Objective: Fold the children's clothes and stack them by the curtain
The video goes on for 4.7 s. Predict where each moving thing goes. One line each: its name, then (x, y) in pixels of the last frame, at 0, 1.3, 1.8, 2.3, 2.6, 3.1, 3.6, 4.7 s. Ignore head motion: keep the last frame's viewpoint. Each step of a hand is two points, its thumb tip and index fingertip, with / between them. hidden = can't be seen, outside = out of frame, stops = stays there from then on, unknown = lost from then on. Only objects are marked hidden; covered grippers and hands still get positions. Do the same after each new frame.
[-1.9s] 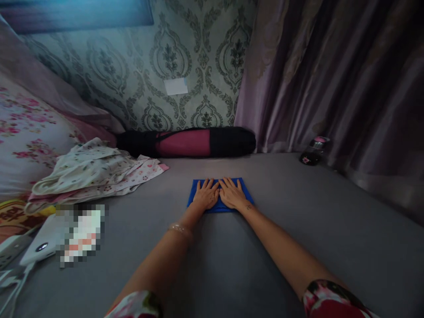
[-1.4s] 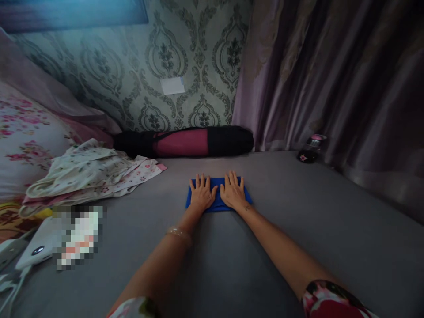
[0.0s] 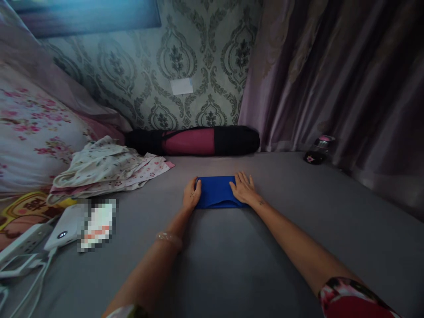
left hand: (200, 181)/(199, 177) (189, 183)/(193, 177) (189, 182)/(193, 177) (185, 179)/(192, 177) (187, 179)/(193, 176) (208, 191)/(209, 181) (215, 193)/(210, 181) (210, 189)/(205, 180)
right hand: (232, 183)/(236, 175) (213, 185)/(217, 177) (204, 185)/(208, 177) (193, 189)/(196, 180) (195, 186)/(197, 179) unknown

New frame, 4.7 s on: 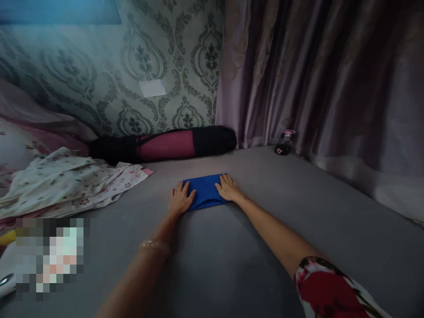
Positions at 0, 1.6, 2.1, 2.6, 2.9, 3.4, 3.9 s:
folded blue garment: (206, 192) (215, 192) (288, 188) (334, 185) (325, 185) stops
right hand: (217, 182)/(221, 175) (230, 183)/(233, 182) (297, 181)/(299, 183) unknown

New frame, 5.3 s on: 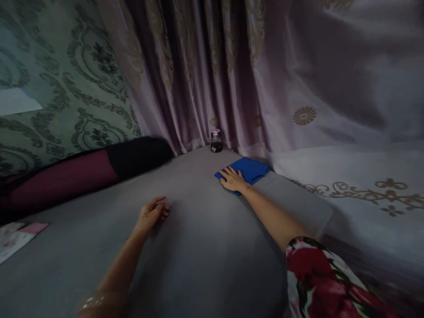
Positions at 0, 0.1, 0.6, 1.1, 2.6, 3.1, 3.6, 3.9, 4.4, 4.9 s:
white printed baby shirt: hidden hidden outside outside outside outside outside (16, 232) (56, 231) (104, 219)
left hand: (167, 201)/(166, 197) (154, 209)/(154, 206) (88, 250)/(80, 248) (87, 252)/(80, 248) unknown
right hand: (221, 179)/(219, 171) (221, 180)/(219, 171) (222, 175)/(226, 168) (223, 175)/(226, 168) (117, 243)/(125, 224) (117, 242)/(124, 224) (115, 244)/(121, 226) (117, 234)/(121, 225) (67, 204)/(81, 192) (105, 181)/(111, 178)

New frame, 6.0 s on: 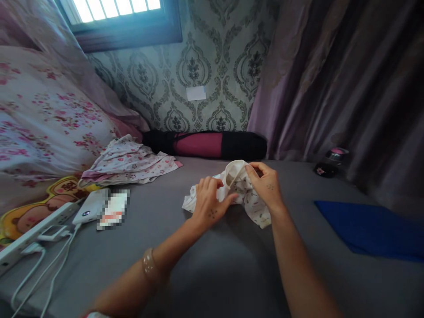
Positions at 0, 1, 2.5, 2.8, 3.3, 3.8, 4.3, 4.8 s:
white printed baby shirt: (235, 190) (217, 191) (223, 181) (216, 198) (223, 180) (225, 177) (223, 175) (211, 206)
left hand: (233, 194)/(224, 187) (177, 160)/(179, 160) unknown
right hand: (247, 166)/(245, 167) (258, 161)/(256, 162) (256, 153)/(256, 158) (249, 157)/(251, 161) (254, 155)/(255, 160) (258, 149)/(256, 150) (260, 146)/(258, 145) (269, 166)/(263, 160)

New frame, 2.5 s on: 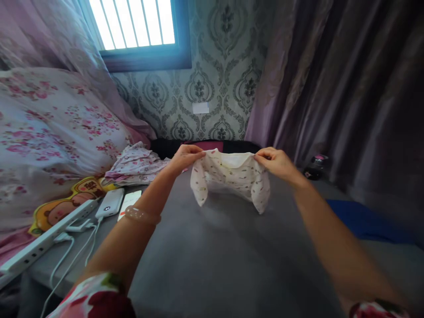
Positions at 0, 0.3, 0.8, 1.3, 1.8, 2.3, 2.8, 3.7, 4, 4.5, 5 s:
white printed baby shirt: (229, 176) (225, 187) (230, 174) (230, 174) (230, 170) (226, 187) (219, 207) (221, 212) stops
right hand: (254, 155)/(254, 159) (248, 157)/(250, 161) (252, 157)/(253, 161) (255, 153)/(253, 154) (256, 150)/(255, 150) (263, 162)/(259, 160) (256, 166)/(254, 167) (242, 189)/(242, 191) (241, 190)/(241, 191) (236, 188)/(237, 190) (252, 189)/(253, 198)

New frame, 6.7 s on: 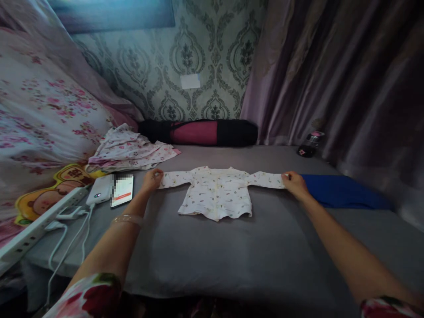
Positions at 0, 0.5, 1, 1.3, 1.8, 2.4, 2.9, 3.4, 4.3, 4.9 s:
left hand: (163, 174)/(163, 175) (167, 175)/(166, 170) (189, 215)/(189, 199) (187, 211)/(193, 202) (182, 204)/(192, 203) (216, 198)/(222, 192) (221, 186)/(217, 176) (214, 173)/(210, 168) (226, 183)/(228, 179) (244, 183)/(244, 178)
right hand: (283, 176)/(281, 176) (281, 181)/(281, 179) (244, 218)/(245, 209) (250, 210)/(243, 202) (260, 210)/(240, 206) (229, 194)/(227, 187) (226, 186)/(229, 178) (225, 175)/(229, 168) (262, 173)/(258, 169) unknown

